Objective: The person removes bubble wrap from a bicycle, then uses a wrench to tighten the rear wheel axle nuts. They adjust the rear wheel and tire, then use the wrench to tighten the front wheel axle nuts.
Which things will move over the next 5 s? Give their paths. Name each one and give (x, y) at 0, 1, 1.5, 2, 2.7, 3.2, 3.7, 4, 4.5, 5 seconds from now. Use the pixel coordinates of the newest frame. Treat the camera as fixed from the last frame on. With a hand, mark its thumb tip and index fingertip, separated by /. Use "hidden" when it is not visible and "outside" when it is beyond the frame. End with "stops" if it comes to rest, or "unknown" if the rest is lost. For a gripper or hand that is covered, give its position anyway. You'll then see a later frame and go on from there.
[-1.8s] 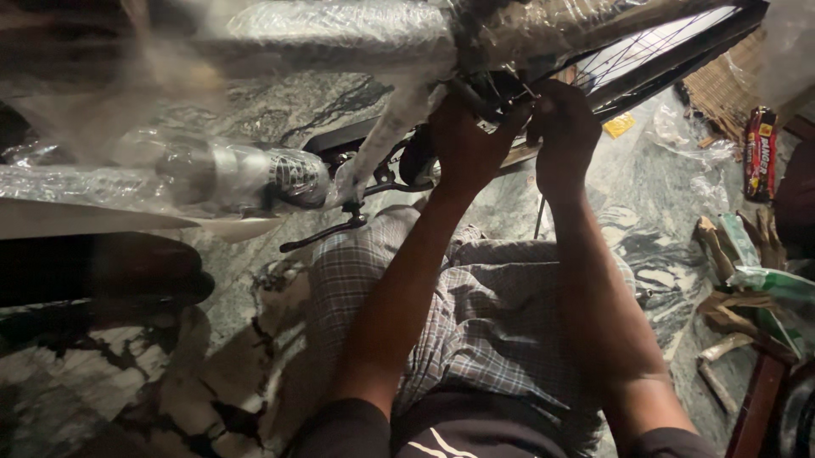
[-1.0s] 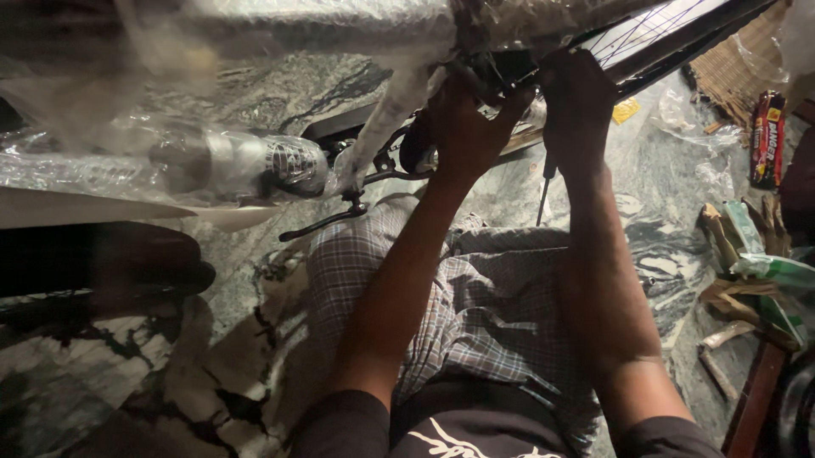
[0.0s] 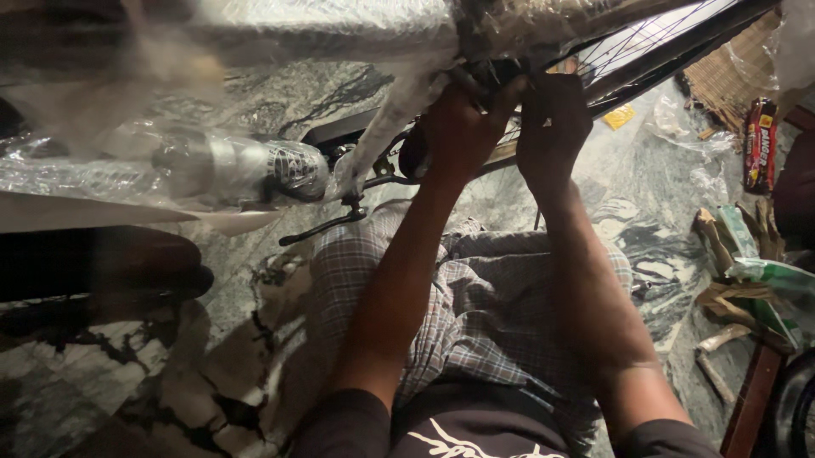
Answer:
small silver open-end wrench: (540, 97) (520, 70) (517, 70) (518, 67) (513, 72) (543, 96) (521, 75) (521, 76) (513, 72) (508, 70)
left hand: (523, 89)/(488, 96) (521, 87)/(492, 94) (520, 89)/(492, 95) (509, 83)/(493, 81) (504, 82)/(491, 88) (505, 81)/(487, 86) (505, 85)/(487, 92) (508, 85)/(488, 94) (506, 81)/(492, 84) (500, 80)/(486, 88)
right hand: (531, 90)/(533, 76) (525, 86)/(524, 68) (533, 94)/(531, 74) (525, 95)/(526, 70) (522, 100)/(521, 68) (535, 97)/(537, 95) (533, 101)/(530, 99) (522, 100)/(525, 92) (523, 108)/(519, 82) (513, 107)/(514, 83)

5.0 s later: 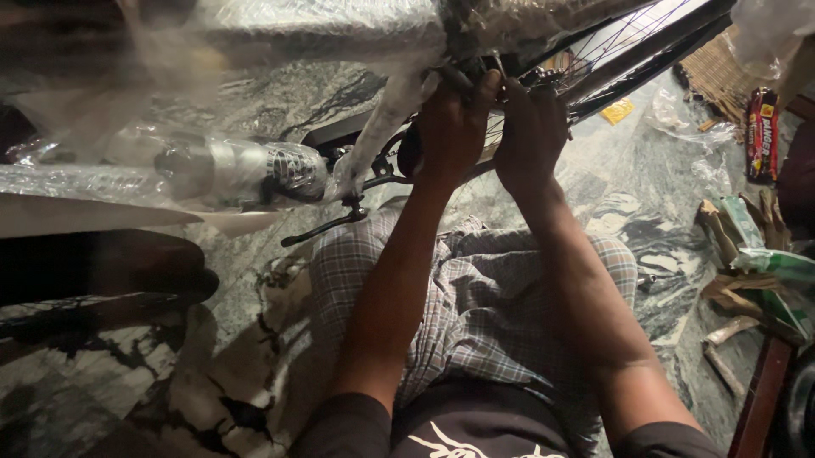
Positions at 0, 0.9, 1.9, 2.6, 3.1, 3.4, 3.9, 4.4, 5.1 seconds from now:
plastic-wrapped bicycle: (367, 104) (373, 111) (371, 111) (379, 107) (387, 105) (408, 93) (438, 75) (489, 77) (492, 75)
small silver open-end wrench: (500, 66) hidden (526, 86) hidden hidden hidden hidden hidden hidden
left hand: (493, 77)/(479, 85) (506, 71)/(481, 93) (512, 81)/(497, 93) (473, 147)/(455, 130) (427, 98)/(412, 96) (438, 86)/(439, 76) (514, 56)/(513, 43) (602, 42)/(569, 43) (590, 123)/(584, 101)
right hand: (507, 103)/(507, 79) (534, 96)/(533, 83) (532, 100)/(528, 76) (567, 97)/(566, 95) (526, 112)/(528, 100) (548, 102)/(551, 91) (638, 99)/(642, 88) (610, 98)/(613, 89) (613, 92)/(614, 83)

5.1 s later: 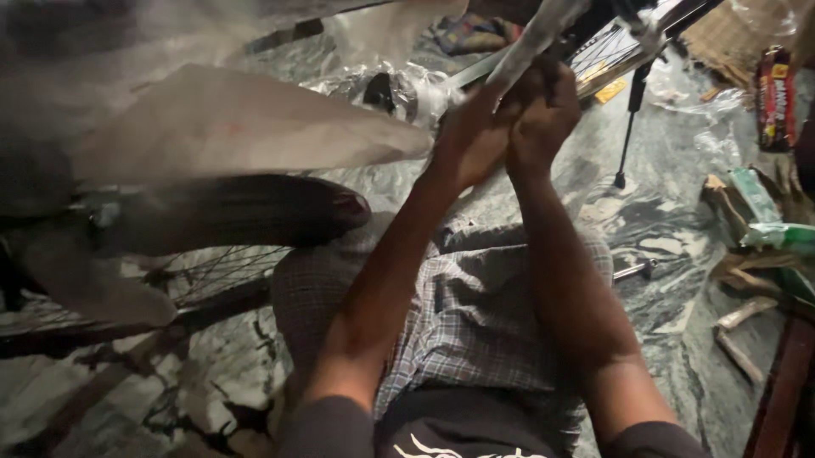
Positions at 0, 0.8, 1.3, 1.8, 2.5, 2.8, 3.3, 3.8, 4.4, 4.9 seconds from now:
plastic-wrapped bicycle: (407, 76) (376, 79) (406, 69) (375, 80) (384, 124) (400, 130) (391, 100) (387, 62) (387, 53) (376, 43)
small silver open-end wrench: hidden (381, 132) (379, 106) (391, 162) hidden hidden hidden hidden hidden hidden
left hand: (516, 109)/(510, 86) (137, 273)/(115, 284) (223, 213)/(186, 216) (321, 163)/(269, 149) (367, 198)/(357, 187) (392, 169)/(370, 155) (387, 167)/(363, 136) (340, 168)/(332, 156) (94, 97)/(101, 132) (207, 82)/(173, 96)
right hand: (533, 73)/(532, 64) (388, 124)/(374, 118) (398, 128)/(388, 104) (388, 159)/(393, 152) (373, 164)/(375, 148) (406, 131)/(403, 130) (422, 119)/(401, 118) (346, 131)/(363, 85) (355, 155)/(375, 125) (358, 82)/(374, 41)

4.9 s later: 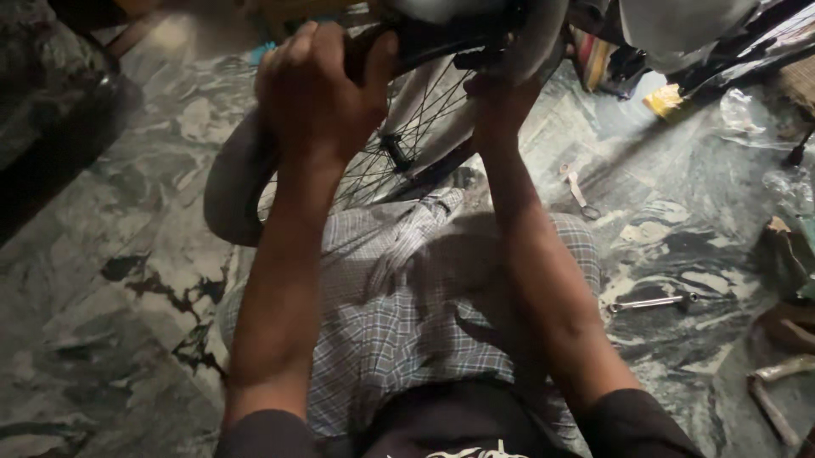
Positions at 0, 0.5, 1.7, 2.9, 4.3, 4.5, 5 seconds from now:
plastic-wrapped bicycle: (528, 32) (520, 34) (477, 76) (505, 65) (538, 53) stops
left hand: (389, 37)/(342, 47) (378, 66)/(330, 43) (409, 252)/(403, 254) (504, 224)/(451, 151) (467, 49)/(468, 33) (458, 52)/(471, 37) (476, 58)/(475, 45)
right hand: (479, 70)/(504, 33) (484, 88)/(501, 63) (494, 80)/(489, 80) (479, 76)/(494, 73) (506, 104)/(508, 98) (499, 111)/(502, 103) (499, 112)/(496, 105)

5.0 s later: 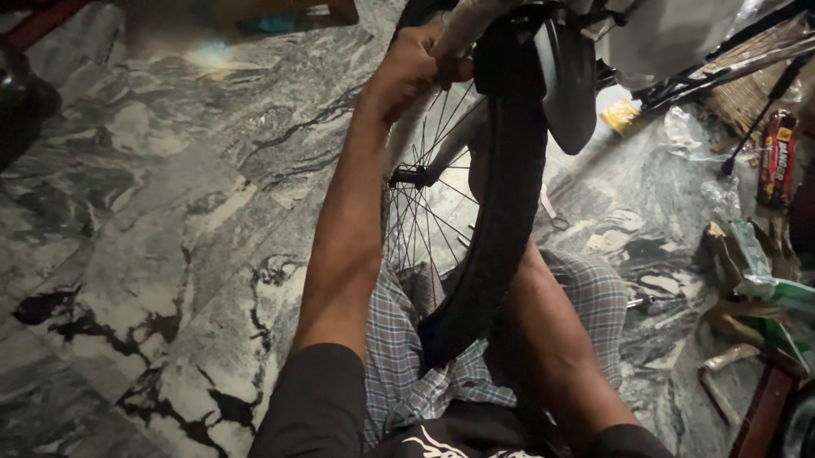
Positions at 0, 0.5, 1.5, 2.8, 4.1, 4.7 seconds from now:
plastic-wrapped bicycle: (528, 70) (538, 53) (553, 47) (559, 62) (544, 54) (547, 55)
small silver open-end wrench: hidden hidden (481, 104) (485, 77) (408, 187) (386, 222)
left hand: (467, 74)/(464, 61) (492, 66)/(482, 48) (509, 97)/(468, 16) (503, 72)/(471, 37) (464, 59)/(469, 29) (483, 72)/(479, 55)
right hand: (482, 126)/(478, 118) (513, 134)/(508, 126) (511, 145)/(501, 112) (490, 110)/(503, 69) (437, 228)/(410, 196) (423, 276)/(391, 236)

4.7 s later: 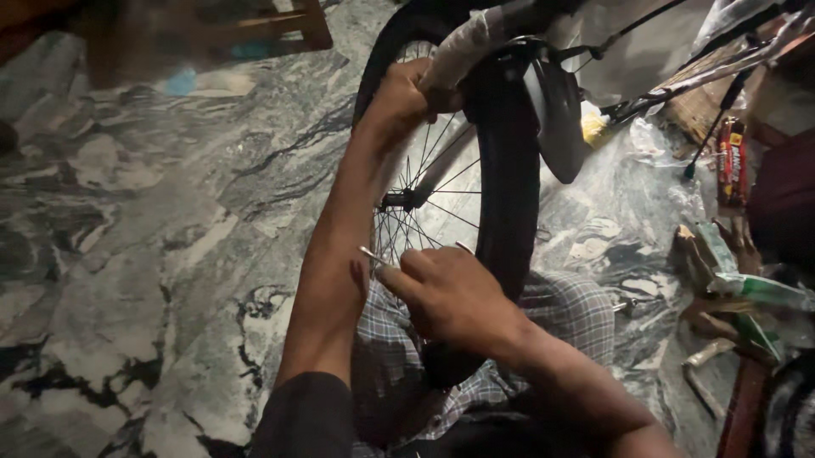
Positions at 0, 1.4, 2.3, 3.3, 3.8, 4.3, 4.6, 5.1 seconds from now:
plastic-wrapped bicycle: (516, 89) (522, 96) (514, 111) (516, 118) (514, 124) (518, 136) (518, 129) (517, 124)
small silver open-end wrench: (374, 258) (488, 117) (475, 92) (464, 90) (459, 92) (465, 93) (470, 94) (463, 91)
left hand: (457, 106)/(452, 89) (481, 115)/(475, 93) (483, 118)/(473, 87) (488, 119)/(482, 99) (483, 119)/(476, 96) (485, 125)/(492, 114) (479, 121)/(457, 92) (469, 123)/(476, 103)
right hand: (413, 309)/(380, 273) (520, 130)/(502, 123) (490, 66)/(493, 60) (473, 81)/(476, 70) (468, 72)/(465, 61) (469, 102)/(455, 80) (483, 84)/(475, 69) (469, 72)/(486, 63)

